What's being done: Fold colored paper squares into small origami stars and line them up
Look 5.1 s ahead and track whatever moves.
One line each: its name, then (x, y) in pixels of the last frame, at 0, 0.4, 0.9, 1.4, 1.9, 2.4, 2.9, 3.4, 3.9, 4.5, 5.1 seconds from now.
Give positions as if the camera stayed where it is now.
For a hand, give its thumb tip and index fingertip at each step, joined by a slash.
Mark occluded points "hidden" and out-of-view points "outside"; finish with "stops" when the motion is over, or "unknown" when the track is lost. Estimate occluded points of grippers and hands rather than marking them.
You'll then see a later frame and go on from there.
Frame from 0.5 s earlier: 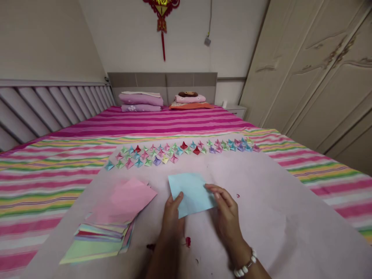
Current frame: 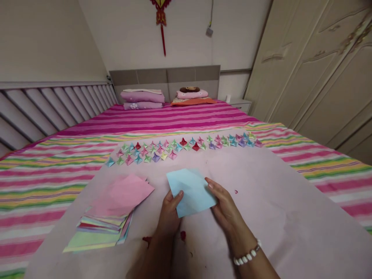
light blue paper square: (191, 191) (196, 196) (195, 202) (198, 191) (198, 196) (191, 185) (181, 187) (184, 188) (189, 185) (194, 191) (200, 196)
left hand: (184, 191)/(185, 184) (189, 193)/(187, 187) (185, 197)/(183, 192) (171, 185)/(179, 177) (190, 193)/(191, 184) (189, 192)/(187, 198) (185, 189)/(184, 190) (188, 191)/(189, 190) (192, 194)/(192, 198) (192, 195)/(182, 195) (195, 197)/(194, 194)
right hand: (206, 185)/(205, 178) (206, 191)/(205, 181) (219, 182)/(214, 194) (205, 191)/(205, 180) (206, 186)/(208, 190) (204, 186)/(205, 190) (204, 188)/(202, 178) (196, 202)/(194, 199) (197, 195)/(200, 195) (197, 197)/(199, 194) (197, 196)/(198, 187)

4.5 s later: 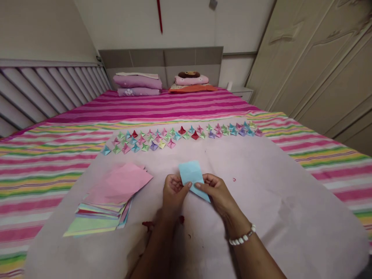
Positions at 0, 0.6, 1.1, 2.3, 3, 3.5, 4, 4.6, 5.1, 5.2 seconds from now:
light blue paper square: (193, 178) (199, 183) (202, 191) (197, 183) (200, 185) (199, 184) (195, 186) (196, 180) (192, 181) (192, 181)
left hand: (191, 182)/(181, 183) (194, 185)/(193, 181) (197, 189)/(191, 172) (189, 181)/(188, 192) (193, 182)/(191, 193) (193, 184)/(190, 172) (189, 184)/(189, 174) (192, 184)/(190, 178) (192, 183)/(192, 184) (191, 183)/(192, 182)
right hand: (196, 184)/(198, 181) (196, 183)/(197, 175) (197, 184)/(201, 182) (206, 172)/(201, 183) (203, 176)/(203, 182) (200, 179)/(198, 179) (203, 182)/(198, 180) (203, 179)/(203, 172) (194, 185)/(197, 188) (194, 186)/(197, 188)

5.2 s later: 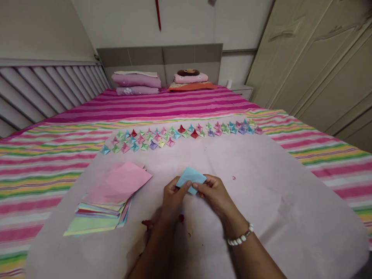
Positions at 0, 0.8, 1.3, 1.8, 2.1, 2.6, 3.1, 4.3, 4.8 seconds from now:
light blue paper square: (191, 180) (192, 178) (191, 179) (192, 179) (194, 178) (191, 178) (196, 177) (193, 191) (194, 180)
left hand: (191, 182)/(191, 181) (191, 185)/(189, 180) (191, 184)/(181, 170) (190, 185)/(190, 181) (185, 185)/(189, 181) (191, 183)/(188, 181) (196, 186)/(189, 172) (195, 186)/(196, 184) (188, 182)/(190, 177)
right hand: (193, 184)/(196, 186) (194, 183)/(196, 185) (193, 184)/(195, 185) (194, 184)/(196, 185) (195, 183)/(198, 184) (200, 180)/(197, 184) (197, 179)/(202, 185) (198, 185)/(200, 183) (199, 180)/(203, 180)

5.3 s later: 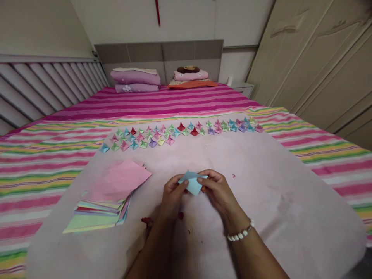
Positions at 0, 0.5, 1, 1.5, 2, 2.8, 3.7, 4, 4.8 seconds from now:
left hand: (187, 181)/(189, 177) (187, 179)/(186, 181) (193, 182)/(188, 172) (189, 178)/(191, 175) (191, 179)/(193, 185) (191, 179)/(193, 186) (191, 182)/(190, 174) (190, 180)/(190, 173) (193, 181)/(195, 182)
right hand: (198, 180)/(199, 176) (200, 182)/(197, 178) (194, 180)/(194, 182) (196, 177)/(197, 180) (201, 171)/(198, 180) (195, 179)/(195, 177) stops

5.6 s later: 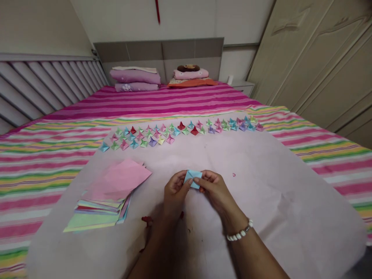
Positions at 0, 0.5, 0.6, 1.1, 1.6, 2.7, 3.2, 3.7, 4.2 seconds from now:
left hand: (192, 179)/(189, 171) (193, 182)/(198, 178) (192, 181)/(198, 179) (192, 181)/(184, 167) (186, 176)/(191, 184) (194, 185)/(197, 195) (190, 179)/(191, 179) stops

